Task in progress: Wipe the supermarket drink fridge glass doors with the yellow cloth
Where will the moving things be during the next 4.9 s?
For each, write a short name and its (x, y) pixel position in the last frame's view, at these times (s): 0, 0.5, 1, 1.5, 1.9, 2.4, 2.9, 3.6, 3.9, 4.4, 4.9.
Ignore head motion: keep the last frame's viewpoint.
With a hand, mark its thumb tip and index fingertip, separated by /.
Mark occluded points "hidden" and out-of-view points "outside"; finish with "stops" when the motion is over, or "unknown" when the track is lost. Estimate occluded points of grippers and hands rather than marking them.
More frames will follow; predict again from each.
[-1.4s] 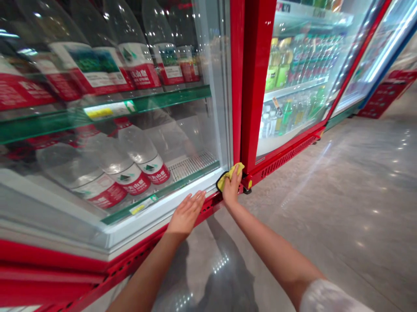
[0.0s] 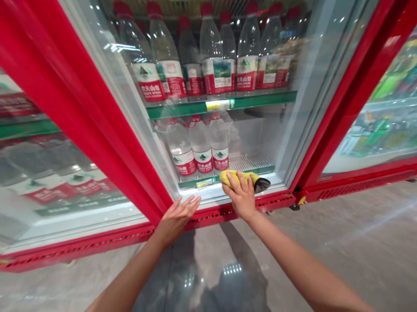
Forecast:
yellow and grey cleaning cloth: (244, 182) (218, 191) (197, 195) (187, 174) (194, 181) (229, 172) (260, 173) (301, 150) (297, 161) (298, 142) (265, 153)
left hand: (187, 216)/(201, 205) (168, 229)/(185, 215) (149, 235)/(166, 219) (148, 227)/(158, 209) (149, 225)/(158, 206) (169, 212)/(182, 194) (214, 191)/(227, 173) (237, 186)/(255, 174) (234, 187)/(250, 176) (226, 185)/(243, 173) (210, 188)/(225, 177)
right hand: (229, 192)/(222, 186) (204, 205)/(197, 200) (184, 212)/(177, 208) (169, 194)/(158, 190) (181, 200)/(171, 197) (212, 186)/(203, 182) (248, 180)/(237, 173) (286, 159)/(304, 140) (294, 157)/(309, 148) (283, 151)/(298, 128) (253, 162)/(250, 143)

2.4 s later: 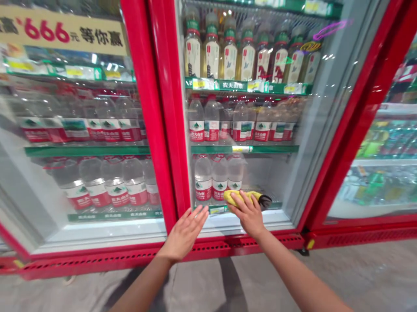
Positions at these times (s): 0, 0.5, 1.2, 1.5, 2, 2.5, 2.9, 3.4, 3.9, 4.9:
yellow and grey cleaning cloth: (246, 200) (272, 205) (308, 190) (306, 199) (305, 183) (277, 188) (267, 185) (232, 191) (197, 183) (211, 213)
left hand: (195, 228)/(210, 213) (233, 216)/(246, 201) (252, 215)/(268, 206) (250, 215)/(264, 207) (243, 212)/(259, 203) (230, 213)/(243, 204) (210, 216)/(226, 205) (191, 224)/(205, 210) (170, 234)/(180, 216) (163, 226)/(174, 209)
right hand: (230, 211)/(224, 206) (262, 210)/(252, 203) (295, 196)/(310, 181) (303, 195)/(315, 188) (292, 189)/(304, 171) (266, 194)/(266, 178) (255, 191)/(254, 173) (220, 196)/(211, 190) (183, 199)/(170, 194) (198, 225)/(194, 224)

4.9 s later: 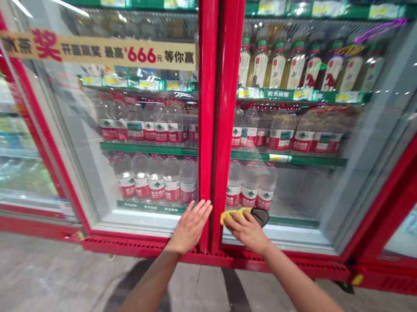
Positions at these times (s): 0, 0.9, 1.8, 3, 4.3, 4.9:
yellow and grey cleaning cloth: (244, 217) (258, 218) (301, 209) (352, 212) (366, 186) (344, 198)
left hand: (201, 221)/(214, 206) (228, 215)/(241, 202) (260, 218)/(273, 205) (309, 213)/(334, 208) (305, 208)/(323, 200) (290, 208)/(305, 196)
right hand: (232, 226)/(227, 225) (243, 223)/(238, 221) (293, 215)/(282, 209) (344, 214)/(354, 201) (350, 192)/(373, 171) (332, 205)/(336, 183)

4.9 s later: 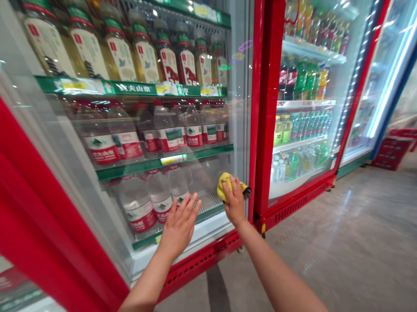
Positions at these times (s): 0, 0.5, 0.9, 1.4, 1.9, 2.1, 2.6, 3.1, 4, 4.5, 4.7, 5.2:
yellow and grey cleaning cloth: (232, 188) (223, 193) (197, 206) (181, 217) (157, 228) (138, 222) (128, 234) (105, 244) (67, 181) (116, 193) (124, 218) (148, 206)
left hand: (193, 219)/(202, 202) (169, 236)/(179, 215) (152, 245)/(162, 221) (120, 264)/(134, 236) (92, 291)/(104, 259) (81, 300)/(91, 266) outside/(82, 276) outside/(38, 288) (33, 287)/outside (47, 282)/(19, 259) (54, 274)/(30, 250) (83, 240)/(61, 214)
right hand: (229, 197)/(222, 179) (222, 203)/(206, 191) (190, 217)/(173, 214) (169, 234)/(148, 237) (138, 250)/(114, 257) (117, 240)/(97, 240) (108, 251)/(80, 254) (85, 271)/(51, 280) (44, 205)/outside (94, 221)/(63, 220) (99, 245)/(75, 243) (132, 219)/(111, 213)

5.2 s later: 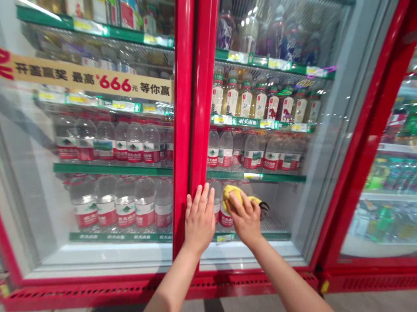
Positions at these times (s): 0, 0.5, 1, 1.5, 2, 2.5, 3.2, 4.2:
yellow and grey cleaning cloth: (244, 202) (263, 205) (284, 190) (314, 182) (336, 182) (339, 178) (336, 166) (317, 168)
left hand: (211, 208)/(214, 188) (238, 203)/(246, 186) (261, 198)/(276, 180) (279, 197)/(294, 181) (296, 200)/(308, 184) (297, 202)/(305, 185) (288, 202)/(297, 187) (268, 195)/(277, 175)
right hand: (231, 207)/(221, 198) (252, 208)/(243, 200) (272, 197)/(264, 191) (304, 191)/(298, 177) (329, 195)/(328, 176) (332, 188)/(342, 168) (328, 175)/(339, 155) (299, 174)/(304, 155)

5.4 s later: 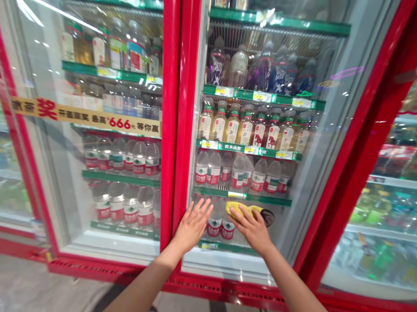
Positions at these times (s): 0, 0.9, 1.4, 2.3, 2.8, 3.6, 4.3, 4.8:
yellow and grey cleaning cloth: (249, 213) (211, 200) (196, 199) (208, 171) (207, 179) (223, 203) (284, 188) (308, 197)
left hand: (206, 223)/(214, 207) (181, 226)/(186, 211) (169, 232)/(172, 213) (170, 215)/(171, 196) (171, 207)/(176, 189) (190, 200)/(196, 184) (232, 198)/(239, 181) (250, 206)/(260, 190)
right hand: (239, 222)/(225, 217) (194, 209)/(188, 204) (182, 213)/(170, 209) (192, 184)/(183, 177) (194, 193)/(186, 188) (208, 208)/(202, 200) (273, 196)/(267, 179) (300, 205)/(297, 186)

